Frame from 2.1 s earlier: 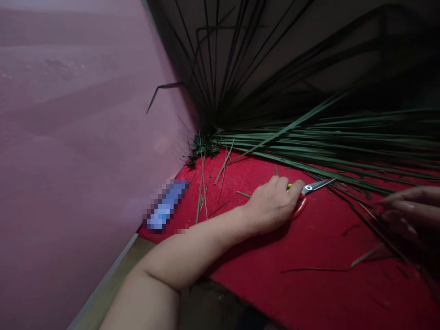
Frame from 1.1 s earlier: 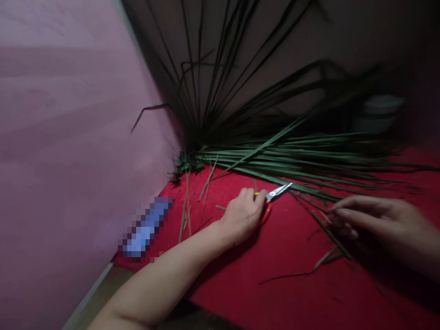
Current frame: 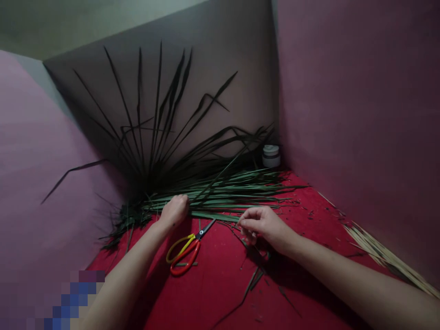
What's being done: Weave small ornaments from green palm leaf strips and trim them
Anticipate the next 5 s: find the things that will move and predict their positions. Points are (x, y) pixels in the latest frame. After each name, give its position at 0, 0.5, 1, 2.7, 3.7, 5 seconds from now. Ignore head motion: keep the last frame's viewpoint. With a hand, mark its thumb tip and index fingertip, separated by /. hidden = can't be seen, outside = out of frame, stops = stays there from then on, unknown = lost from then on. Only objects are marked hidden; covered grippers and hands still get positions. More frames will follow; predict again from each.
green palm leaf strip: (214, 180) (236, 167) (247, 209) (261, 222) (259, 220) (256, 209)
green palm leaf strip: (212, 182) (232, 162) (244, 205) (257, 223) stops
left hand: (191, 203)/(189, 206) (225, 234)/(218, 237) (243, 213)/(244, 219) (250, 208)/(249, 215) (250, 205)/(245, 212) (245, 202)/(241, 211)
right hand: (239, 223)/(241, 227) (248, 206)/(243, 202) (243, 221)/(241, 228) unknown

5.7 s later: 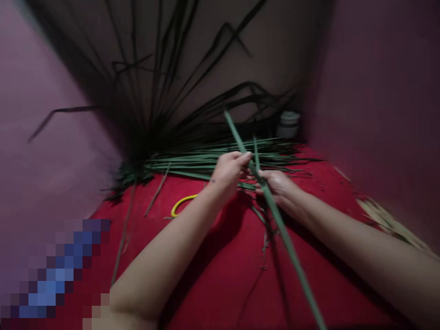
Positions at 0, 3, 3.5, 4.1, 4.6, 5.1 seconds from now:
green palm leaf strip: (258, 170) (270, 164) (277, 160) (283, 150) (292, 140) (286, 143)
green palm leaf strip: (256, 174) hidden hidden (218, 143) (237, 149) (237, 149)
right hand: (255, 173)/(253, 174) (264, 165)/(263, 170) (271, 157)/(269, 163) (271, 156)/(266, 159) (276, 159)/(266, 160) (263, 165)/(260, 168)

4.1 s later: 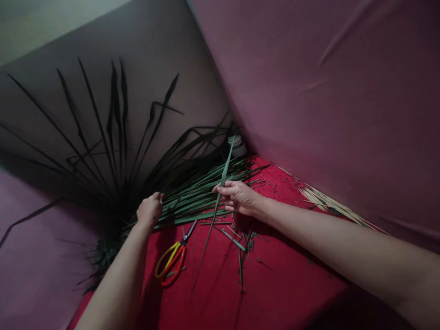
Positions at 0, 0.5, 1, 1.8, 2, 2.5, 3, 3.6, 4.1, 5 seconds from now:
green palm leaf strip: (223, 181) (221, 174) (222, 174) (222, 181) (220, 179) (224, 179) (223, 181) (232, 187) (241, 196) (220, 195)
green palm leaf strip: (182, 188) (189, 196) stops
left hand: (165, 196)/(165, 201) (209, 218)/(215, 224) (211, 222)/(215, 226) (214, 226)/(217, 235) (215, 228)/(217, 236) (214, 227)/(215, 235) (214, 225)/(213, 237) (216, 235)/(212, 251) (217, 261)/(210, 276) (213, 243)/(212, 251)
right hand: (216, 190)/(214, 193) (212, 196)/(209, 197) (210, 201)/(212, 202) (212, 208)/(215, 210) (212, 214)/(214, 212) (216, 226)/(213, 221) (214, 208)/(215, 215) (239, 163)/(237, 166) (257, 148)/(253, 149) (216, 219)/(215, 213)

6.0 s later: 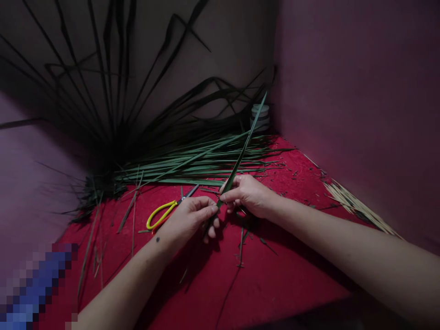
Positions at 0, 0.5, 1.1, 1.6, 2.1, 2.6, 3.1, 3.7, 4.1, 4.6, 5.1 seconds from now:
scissors with yellow and orange handles: (175, 204) (175, 204) (175, 204) (175, 204) (171, 207) (182, 225) (188, 212) (186, 219) (180, 222) (179, 218) (176, 220)
green palm leaf strip: (238, 163) (237, 160) (243, 157) (245, 159) (235, 139) (219, 139) (217, 156) (216, 166) (231, 162) (221, 165) (223, 167)
left hand: (223, 208)/(218, 216) (221, 205)/(217, 214) (218, 206)/(216, 209) (163, 182)/(165, 183) (167, 220)/(163, 222) (198, 240)/(194, 244) (202, 228)/(196, 231) (205, 227)/(201, 234) (194, 230)/(188, 239) (178, 228)/(174, 229) (137, 254)/(140, 245)
right hand: (223, 200)/(222, 198) (221, 200)/(220, 197) (218, 195)/(221, 200) (223, 176)/(224, 180) (211, 149)/(213, 154) (193, 151)/(197, 152) (187, 167)/(195, 169) (189, 177)/(196, 176) (202, 184)/(204, 183) (209, 211)/(215, 207) (214, 212)/(219, 214)

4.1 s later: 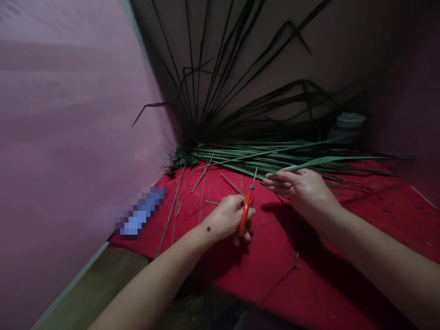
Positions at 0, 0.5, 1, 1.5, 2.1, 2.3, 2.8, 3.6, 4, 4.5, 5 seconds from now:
scissors with yellow and orange handles: (249, 199) (239, 197) stops
green palm leaf strip: (316, 162) (300, 162) (300, 166) (301, 166) (300, 168) (304, 162) (313, 150) (255, 146) (253, 154) (282, 183) (285, 187)
left hand: (259, 210)/(252, 215) (238, 205)/(232, 204) (215, 208)/(214, 204) (136, 200)/(134, 207) (157, 203)/(138, 196) (169, 189)/(159, 184) (303, 185)/(298, 186) (267, 154)/(259, 155) (261, 157)/(252, 159) (284, 175)/(272, 178) (290, 180)/(277, 184)
right hand: (275, 175)/(278, 174) (274, 201)/(279, 200) (278, 203)/(281, 207) (278, 202)/(282, 207) (278, 202)/(281, 206) (277, 201)/(280, 204) (287, 200)/(286, 202) (291, 193)/(292, 197) (289, 197)/(292, 202) stops

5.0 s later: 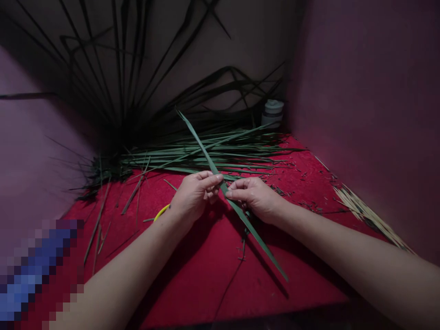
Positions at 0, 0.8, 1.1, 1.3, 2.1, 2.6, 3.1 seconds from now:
green palm leaf strip: (223, 185) (225, 177) (230, 178) (230, 180) (230, 184) stops
left hand: (226, 177)/(216, 184) (226, 184)/(222, 189) (234, 194)/(230, 202) (234, 197)/(229, 204) (229, 204)/(226, 207) stops
right hand: (226, 195)/(233, 200) (224, 196)/(230, 198) (228, 191)/(235, 192) (228, 193)/(235, 195) (231, 200)/(234, 203) stops

